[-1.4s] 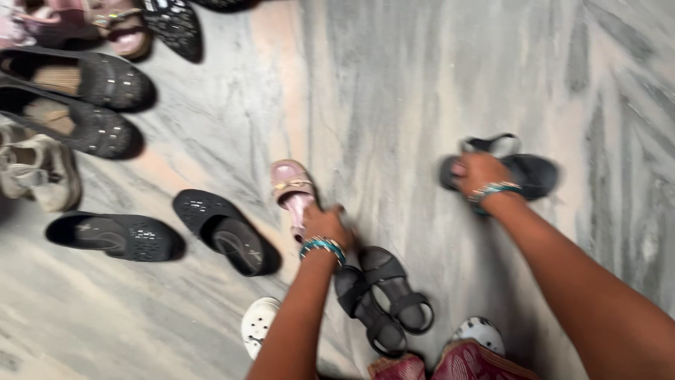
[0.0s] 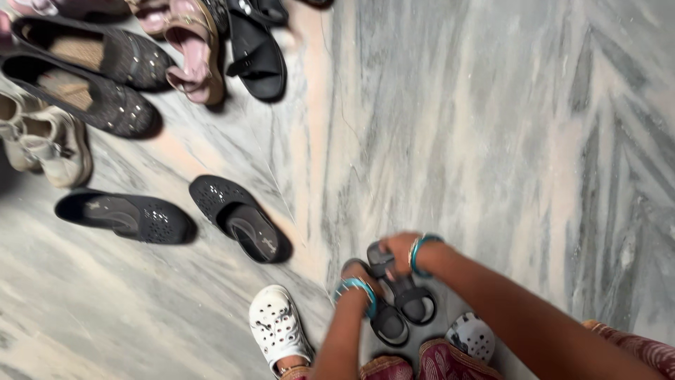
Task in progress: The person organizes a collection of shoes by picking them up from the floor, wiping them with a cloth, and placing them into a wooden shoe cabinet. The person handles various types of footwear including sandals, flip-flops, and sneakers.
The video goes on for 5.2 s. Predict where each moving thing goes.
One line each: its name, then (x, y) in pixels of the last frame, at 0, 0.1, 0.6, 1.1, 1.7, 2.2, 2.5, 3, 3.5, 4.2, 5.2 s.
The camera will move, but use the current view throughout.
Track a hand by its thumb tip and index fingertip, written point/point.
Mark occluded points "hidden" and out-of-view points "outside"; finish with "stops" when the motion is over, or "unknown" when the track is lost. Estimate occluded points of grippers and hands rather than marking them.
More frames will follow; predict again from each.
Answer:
dark grey strap sandal: (378, 306) (366, 298) (344, 237) (178, 80) (132, 52) (132, 52) (132, 52) hidden hidden hidden hidden
dark grey strap sandal: (402, 285) (395, 279) (387, 237) (271, 89) (271, 22) hidden hidden hidden hidden hidden hidden
black perforated flat shoe: (127, 216) (127, 216) (127, 216) (127, 216) (179, 239) outside outside outside outside hidden hidden
black perforated flat shoe: (239, 218) (239, 218) (239, 218) (239, 218) (270, 228) (100, 80) outside outside outside hidden hidden
left hand: (378, 280)/(357, 272) (376, 299)/(366, 287) (359, 246)/(352, 233) (170, 134)/(141, 111) (222, 241)/(219, 234) outside unknown
right hand: (393, 277)/(385, 249) (406, 299)/(387, 267) (382, 255)/(375, 237) (257, 158)/(237, 140) (324, 263)/(325, 264) (196, 242)/(151, 224) unknown

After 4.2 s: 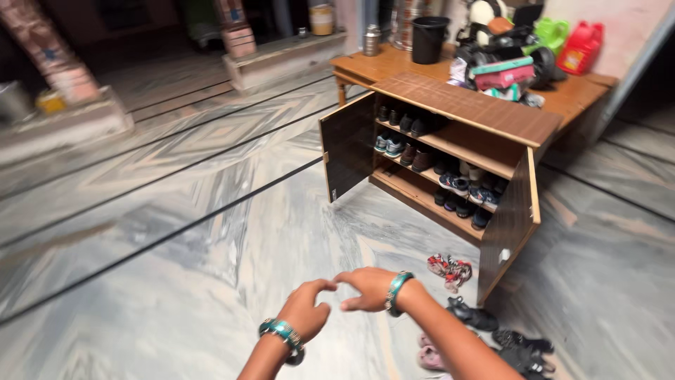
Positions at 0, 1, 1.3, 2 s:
left hand: (322, 306)/(333, 286) (399, 161)/(408, 163) (413, 174)/(424, 180) (428, 252)/(432, 256)
right hand: (340, 305)/(335, 276) (400, 169)/(414, 160) (415, 174)/(432, 174) (421, 248)/(433, 251)

